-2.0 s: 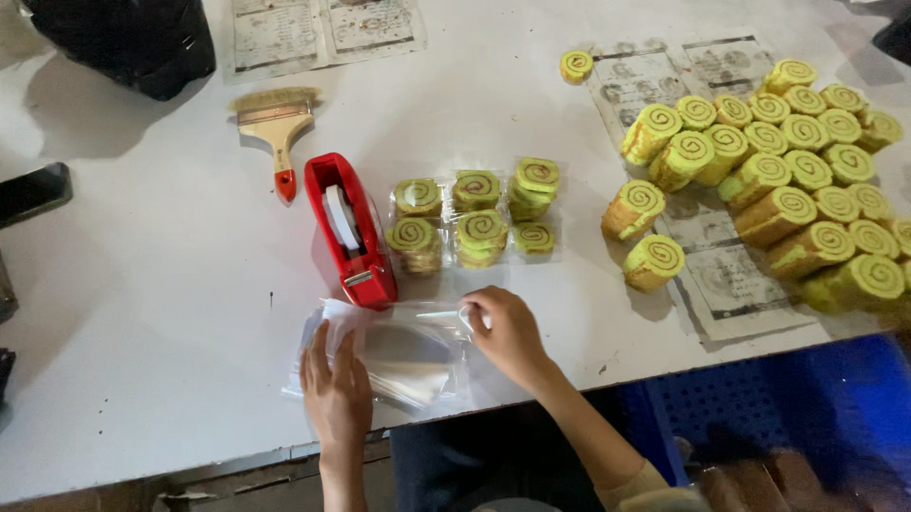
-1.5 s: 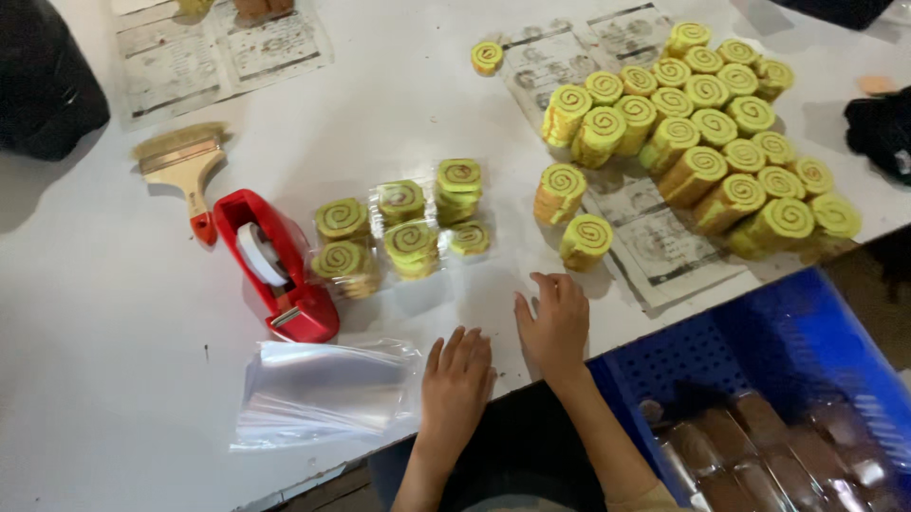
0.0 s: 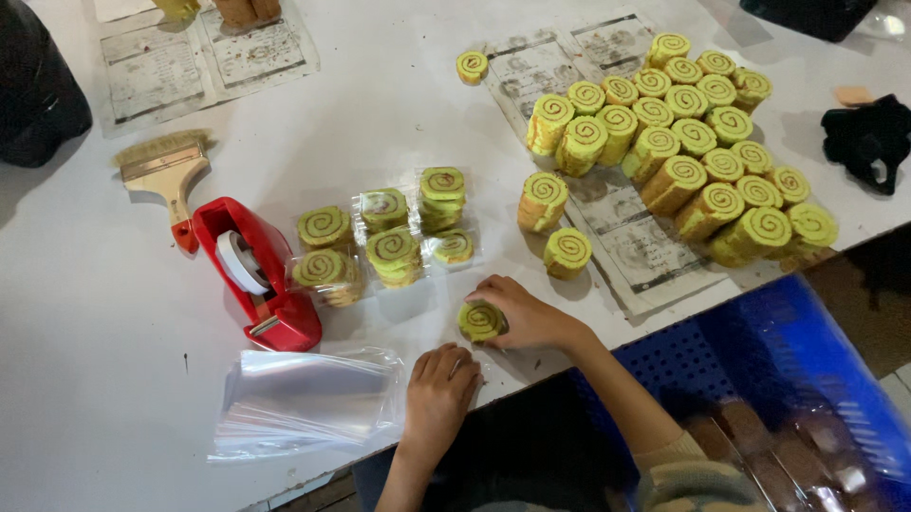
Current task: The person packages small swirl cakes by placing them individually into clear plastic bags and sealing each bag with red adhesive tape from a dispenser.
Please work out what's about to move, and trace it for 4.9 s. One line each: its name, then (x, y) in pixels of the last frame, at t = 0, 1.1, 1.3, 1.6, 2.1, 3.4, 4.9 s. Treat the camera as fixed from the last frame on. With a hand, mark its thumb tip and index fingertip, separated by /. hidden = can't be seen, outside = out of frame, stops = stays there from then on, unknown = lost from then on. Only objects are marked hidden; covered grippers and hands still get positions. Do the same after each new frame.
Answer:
clear plastic wrapper: (474, 338) (484, 320) (484, 317) (481, 314) (481, 311) (482, 319) (476, 325)
left hand: (476, 369)/(475, 371) (470, 334)/(469, 329) (471, 325)/(468, 323) (464, 324)/(463, 317) (450, 300)/(455, 288) (478, 339)/(484, 333) (462, 368)/(457, 330)
right hand: (485, 345)/(467, 304) (510, 323)/(503, 317) (500, 334)/(501, 311) (478, 364)/(475, 331) (475, 367)/(476, 329) (487, 350)/(496, 334) (254, 305)/(263, 299)

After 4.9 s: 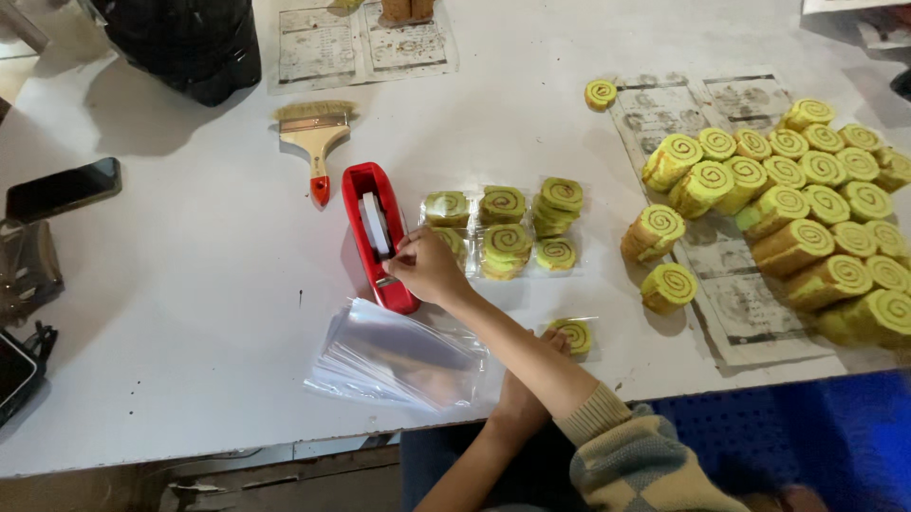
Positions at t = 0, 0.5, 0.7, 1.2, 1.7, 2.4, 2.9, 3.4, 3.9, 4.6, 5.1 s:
green swirl cake slice: (569, 337) (569, 340) (569, 340) (568, 339) (564, 341) (568, 338) (568, 340) (569, 337) (585, 286) (557, 254) (557, 254)
clear plastic wrapper: (572, 338) (571, 341) (572, 341) (571, 340) (563, 341) (566, 340) (566, 342) (569, 337) (585, 286) (558, 255) (558, 255)
piece of adhesive tape: (384, 265) (396, 288) (395, 289) (402, 284) (582, 332) (597, 343) (594, 360) hidden hidden hidden hidden
left hand: (549, 376)/(552, 339) (563, 383)/(568, 348) (559, 378)/(567, 345) (555, 374)/(566, 343) (561, 373)/(568, 352) (566, 365)/(574, 347) (569, 359)/(574, 346) (569, 350)/(575, 346) (558, 353)/(556, 322) (550, 376)/(572, 367) (372, 366)/(349, 339)
right hand: (387, 267)/(392, 264) (393, 298)/(394, 302) (391, 293)/(394, 299) (397, 296)/(404, 310) (580, 334)/(574, 330) (583, 354)/(600, 341) (580, 364)/(594, 360) (587, 347)/(590, 329) (606, 294)/(604, 289) (550, 301)/(544, 302) (426, 350)/(433, 336)

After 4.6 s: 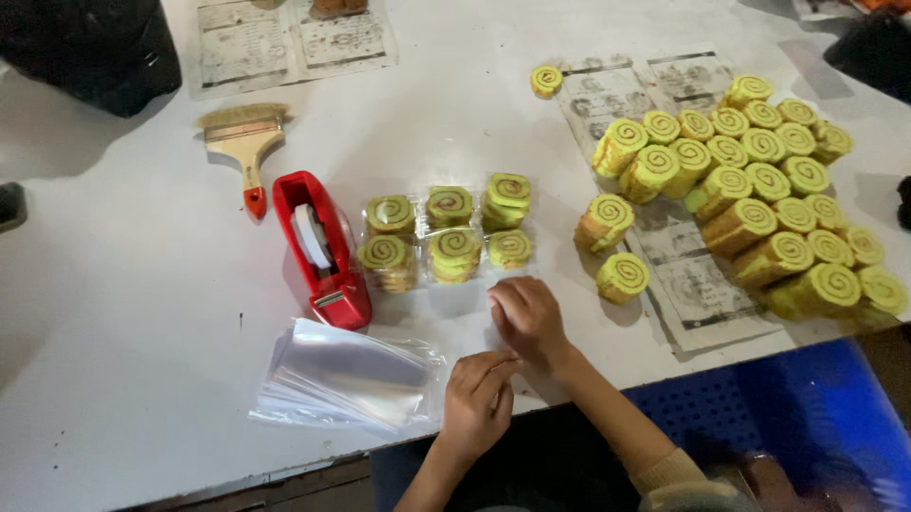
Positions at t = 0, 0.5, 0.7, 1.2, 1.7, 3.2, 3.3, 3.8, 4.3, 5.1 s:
green swirl cake slice: (625, 273) (625, 273) (625, 273) (625, 273) (625, 273) (532, 332) stops
clear plastic wrapper: hidden (347, 366) (353, 371) (470, 352) (523, 341) (527, 350) stops
left hand: (500, 376)/(521, 365) (320, 381)/(291, 357) (327, 382)/(294, 358) (323, 382)/(299, 360) (517, 392)/(519, 364) (540, 404)/(529, 380) (542, 403)/(527, 381) (533, 381)/(532, 381) (529, 391)/(522, 392) (526, 378)/(523, 375)
right hand: (495, 300)/(492, 299) (377, 359)/(383, 344) (381, 349)/(380, 343) (478, 310)/(476, 316) (570, 312)/(588, 292) (538, 355)/(520, 311) (534, 355)/(520, 312) (555, 388)/(547, 338) (553, 400)/(549, 373) (534, 360)/(519, 318)

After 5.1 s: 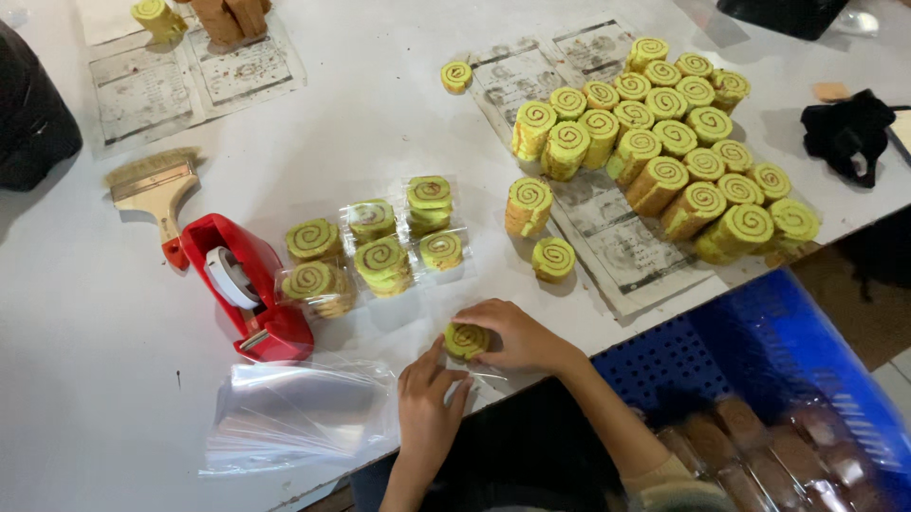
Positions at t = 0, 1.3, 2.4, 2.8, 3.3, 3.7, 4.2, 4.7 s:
clear plastic wrapper: (468, 350) (474, 327) (473, 325) (477, 328) (473, 332) (472, 333) (457, 339) (471, 333)
left hand: (468, 379)/(464, 377) (455, 334)/(455, 329) (448, 310)/(453, 294) (461, 330)/(467, 322) (457, 344)/(464, 343) (461, 354)/(467, 356) (455, 373)/(461, 348) (436, 376)/(437, 347)
right hand: (473, 359)/(451, 321) (470, 367)/(467, 339) (462, 385)/(463, 336) (471, 385)/(472, 339) (472, 375)/(474, 347) (483, 372)/(473, 349) (461, 360)/(437, 339) (262, 319)/(287, 330)

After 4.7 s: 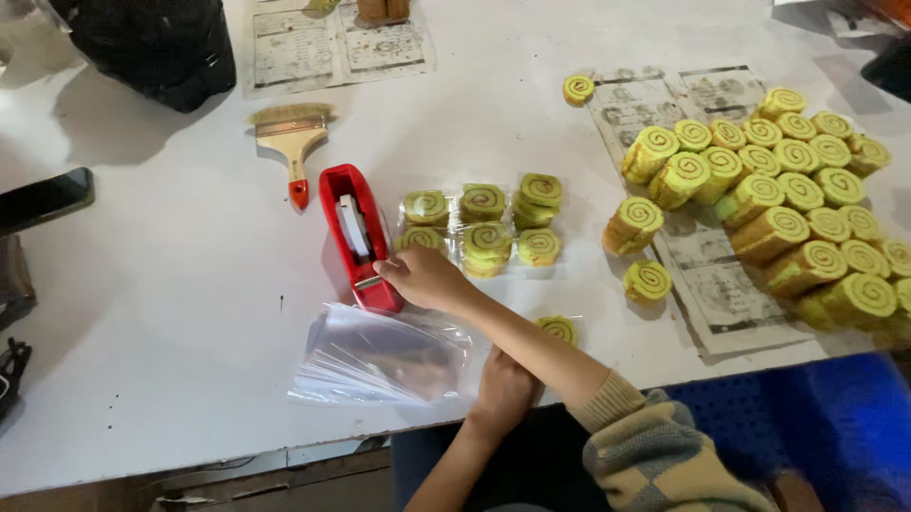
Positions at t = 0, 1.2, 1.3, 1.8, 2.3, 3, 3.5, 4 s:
piece of adhesive tape: (370, 266) (375, 287) (376, 286) (412, 291) (570, 334) (575, 345) hidden hidden
left hand: (514, 366)/(522, 339) (543, 383)/(549, 351) (544, 384)/(550, 352) (542, 379)/(547, 355) (548, 358)/(550, 349) (551, 355)/(552, 346) (548, 351)/(552, 346) (542, 355)/(552, 323)
right hand: (383, 269)/(396, 286) (368, 304)/(374, 312) (369, 302)/(375, 310) (409, 300)/(408, 301) (570, 348)/(566, 323) (564, 352)/(577, 344) (561, 339)/(565, 330) (567, 344)/(567, 330)

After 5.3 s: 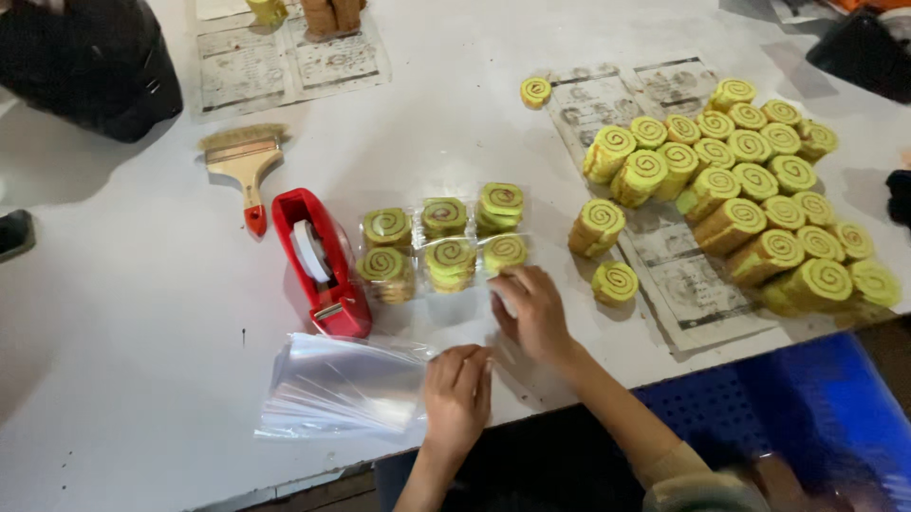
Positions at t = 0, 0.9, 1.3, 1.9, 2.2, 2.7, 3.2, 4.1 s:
green swirl cake slice: (615, 280) (615, 280) (615, 280) (615, 280) (615, 280) (575, 318) (537, 348) (542, 344)
clear plastic wrapper: hidden (479, 342) (535, 348) (535, 350) (537, 351) (536, 354) (542, 356) (545, 337)
left hand: (486, 363)/(490, 352) (432, 380)/(429, 355) (519, 380)/(527, 365) (536, 412)/(534, 385) (541, 407)/(539, 392) (535, 396)/(538, 390) (541, 385)/(535, 390) (521, 350)/(519, 325)
right hand: (494, 291)/(491, 283) (489, 313)/(491, 310) (582, 309)/(595, 306) (614, 299)/(627, 265) (614, 300)/(624, 259) (578, 349)/(572, 302) (547, 383)/(527, 321) (540, 386)/(538, 349)

